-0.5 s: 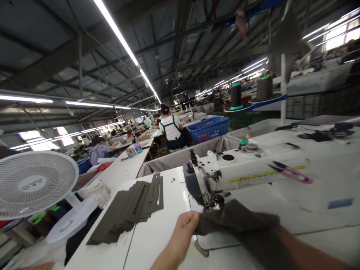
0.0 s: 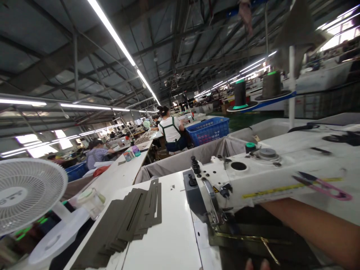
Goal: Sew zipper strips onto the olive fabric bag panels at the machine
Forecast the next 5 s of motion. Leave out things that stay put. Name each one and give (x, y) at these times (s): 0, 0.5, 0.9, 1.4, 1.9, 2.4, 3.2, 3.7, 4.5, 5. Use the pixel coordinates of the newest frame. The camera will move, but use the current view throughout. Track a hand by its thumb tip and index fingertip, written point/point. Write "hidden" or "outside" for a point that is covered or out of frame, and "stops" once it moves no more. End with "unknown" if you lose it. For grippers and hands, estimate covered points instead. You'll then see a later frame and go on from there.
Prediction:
olive fabric panel with gold zipper: (265, 266) (266, 269) outside (271, 267) (266, 257) (262, 252) (268, 244) outside outside outside

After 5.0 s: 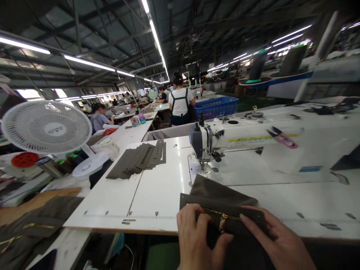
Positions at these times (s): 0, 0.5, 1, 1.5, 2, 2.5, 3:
olive fabric panel with gold zipper: (228, 218) (221, 216) (219, 221) (225, 222) (227, 228) (227, 230) (220, 229)
left hand: (219, 226)/(210, 222) (200, 220)/(206, 224) (193, 214)/(190, 212) (213, 237)/(207, 204) (219, 258)/(210, 210) (214, 246)/(216, 224) (201, 231)/(207, 222)
right hand: (243, 217)/(243, 211) (239, 218)/(239, 213) (240, 207)/(234, 203) (239, 206)/(230, 200) (241, 210)/(232, 205) (238, 208)/(232, 208) (225, 226)/(221, 199)

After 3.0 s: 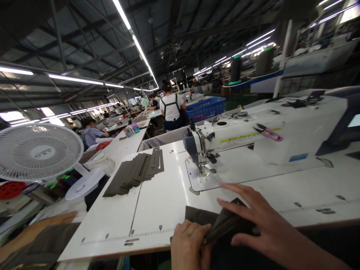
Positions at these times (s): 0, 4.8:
left hand: (207, 240)/(212, 229) (226, 201)/(223, 196)

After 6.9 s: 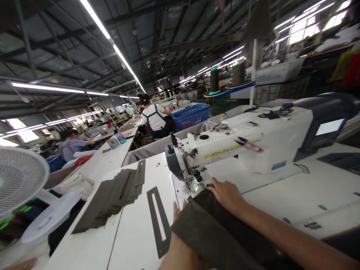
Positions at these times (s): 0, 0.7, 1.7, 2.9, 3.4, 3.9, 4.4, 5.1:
olive fabric panel with gold zipper: (214, 232) (225, 223) (229, 221) (230, 223) (229, 208) (229, 206) (228, 208) (221, 192)
olive slotted zipper strip: (159, 221) (159, 221) (176, 245) (208, 237) (202, 224) (199, 221) (203, 222) (203, 205)
right hand: (210, 188)/(212, 187) (218, 218)/(209, 204) (207, 214)/(195, 201) (211, 215)/(196, 202) (209, 220)/(194, 199) (206, 220)/(197, 197) (210, 217)/(195, 201) (207, 206)/(192, 194)

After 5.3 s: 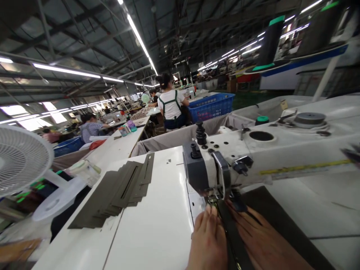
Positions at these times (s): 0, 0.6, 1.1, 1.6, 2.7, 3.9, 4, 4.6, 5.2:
olive fabric panel with gold zipper: (267, 225) (271, 228) (267, 233) (269, 236) (280, 244) (271, 227) (267, 224) (258, 208) (252, 203)
olive slotted zipper strip: (231, 238) (234, 243) (233, 250) (232, 253) (231, 237) (226, 227) (225, 224) (221, 212) (217, 215)
left hand: (219, 227)/(223, 216) (219, 229)/(222, 217) (218, 223)/(221, 216) (213, 222)/(221, 218) (219, 227)/(223, 221) (221, 229)/(224, 223) (220, 225)/(222, 220) (211, 211)/(218, 214) (208, 233)/(216, 218)
right hand: (240, 239)/(216, 218) (240, 239)/(215, 213) (241, 236)/(218, 215) outside/(228, 257) outside (246, 268)/(222, 254) (242, 259)/(221, 250) (229, 229)/(221, 236) (222, 223)/(216, 220)

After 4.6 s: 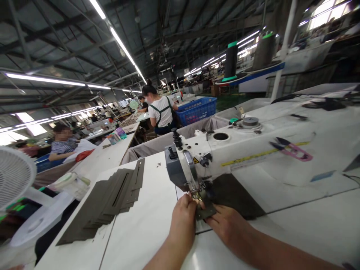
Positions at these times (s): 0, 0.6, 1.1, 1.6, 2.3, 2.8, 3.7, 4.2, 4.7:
olive fabric panel with gold zipper: (231, 197) (227, 193) (224, 196) (231, 199) (228, 198) (230, 198) (227, 190) (225, 190) (223, 187)
left hand: (195, 205)/(201, 207) (194, 225)/(200, 211) (205, 220)/(207, 216) (199, 225)/(211, 217) (198, 222)/(206, 217) (197, 222)/(207, 216) (200, 208)/(202, 206) (199, 211)/(203, 210) (197, 205)/(198, 204)
right hand: (209, 217)/(203, 225) (205, 214)/(200, 212) (206, 195)/(205, 199) (201, 186)/(207, 187) (213, 223)/(202, 223) (214, 223)/(208, 226) (210, 208)/(205, 214) (212, 213)/(202, 215) (208, 205)/(205, 208)

